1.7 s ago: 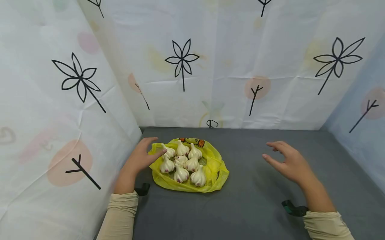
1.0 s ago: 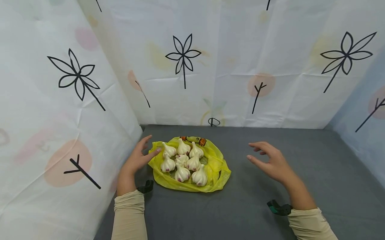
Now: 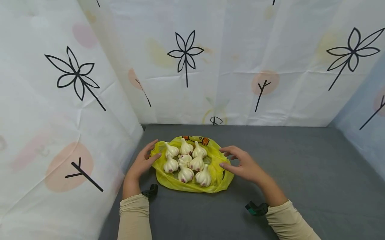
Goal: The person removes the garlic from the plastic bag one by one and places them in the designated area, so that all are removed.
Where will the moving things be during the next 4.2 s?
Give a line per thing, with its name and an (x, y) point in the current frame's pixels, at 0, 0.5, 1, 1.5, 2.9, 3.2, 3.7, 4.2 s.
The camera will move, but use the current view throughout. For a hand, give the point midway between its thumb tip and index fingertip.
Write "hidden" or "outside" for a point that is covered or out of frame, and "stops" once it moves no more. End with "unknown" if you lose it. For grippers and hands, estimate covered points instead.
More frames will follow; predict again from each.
white garlic bulb: (203, 177) (203, 177) (203, 177) (204, 177) (208, 171) (213, 165) (229, 153) (250, 145)
right hand: (220, 159) (206, 166) (202, 171) (201, 175) (206, 170) (211, 163) (229, 152) (251, 144)

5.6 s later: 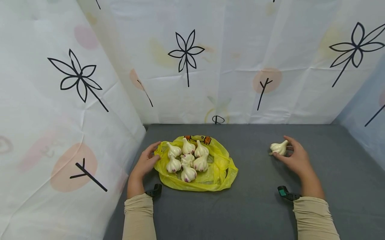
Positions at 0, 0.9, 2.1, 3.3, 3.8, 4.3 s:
right hand: (280, 145) (280, 146) (282, 141) (224, 155) (211, 159) (205, 161)

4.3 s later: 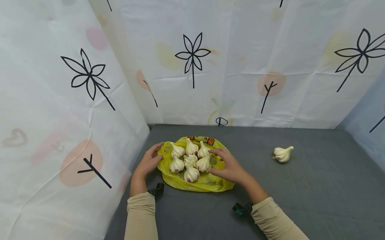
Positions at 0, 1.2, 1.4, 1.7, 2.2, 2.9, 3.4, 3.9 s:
white garlic bulb: (203, 165) (203, 165) (203, 165) (203, 165) (203, 164) (203, 164) (205, 164) (212, 159)
right hand: (208, 162) (203, 164) (202, 164) (202, 165) (202, 165) (201, 166) (203, 165) (210, 161)

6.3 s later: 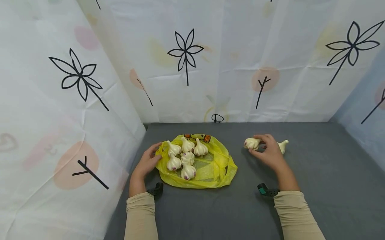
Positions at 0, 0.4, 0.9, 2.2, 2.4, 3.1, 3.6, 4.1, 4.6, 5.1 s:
white garlic bulb: (251, 144) (253, 145) (254, 146) (257, 148) (256, 150) stops
right hand: (252, 144) (253, 145) (254, 147) (256, 147) (256, 147) (255, 145) (248, 144) (236, 145) (223, 149) (210, 155)

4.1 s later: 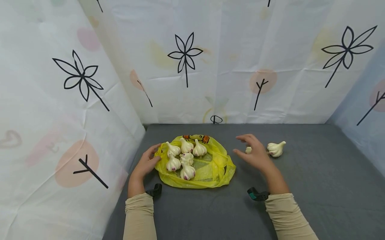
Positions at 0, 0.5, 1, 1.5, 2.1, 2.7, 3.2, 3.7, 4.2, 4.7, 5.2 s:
right hand: (235, 145) (222, 149) (209, 155) (195, 163) (189, 168) (186, 171) (184, 175) (185, 174) (186, 174) (188, 173) (193, 170)

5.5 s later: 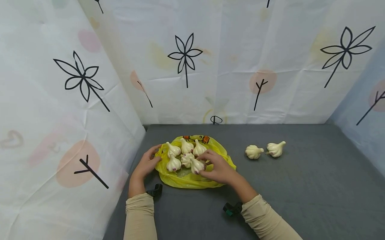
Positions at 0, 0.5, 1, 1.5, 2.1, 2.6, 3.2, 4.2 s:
white garlic bulb: (197, 167) (204, 162) (208, 159) (217, 155) (230, 149) (243, 144) (258, 141) (282, 137)
right hand: (197, 168) (202, 163) (208, 161) (218, 157) (232, 150) (244, 146) (261, 143) (284, 139)

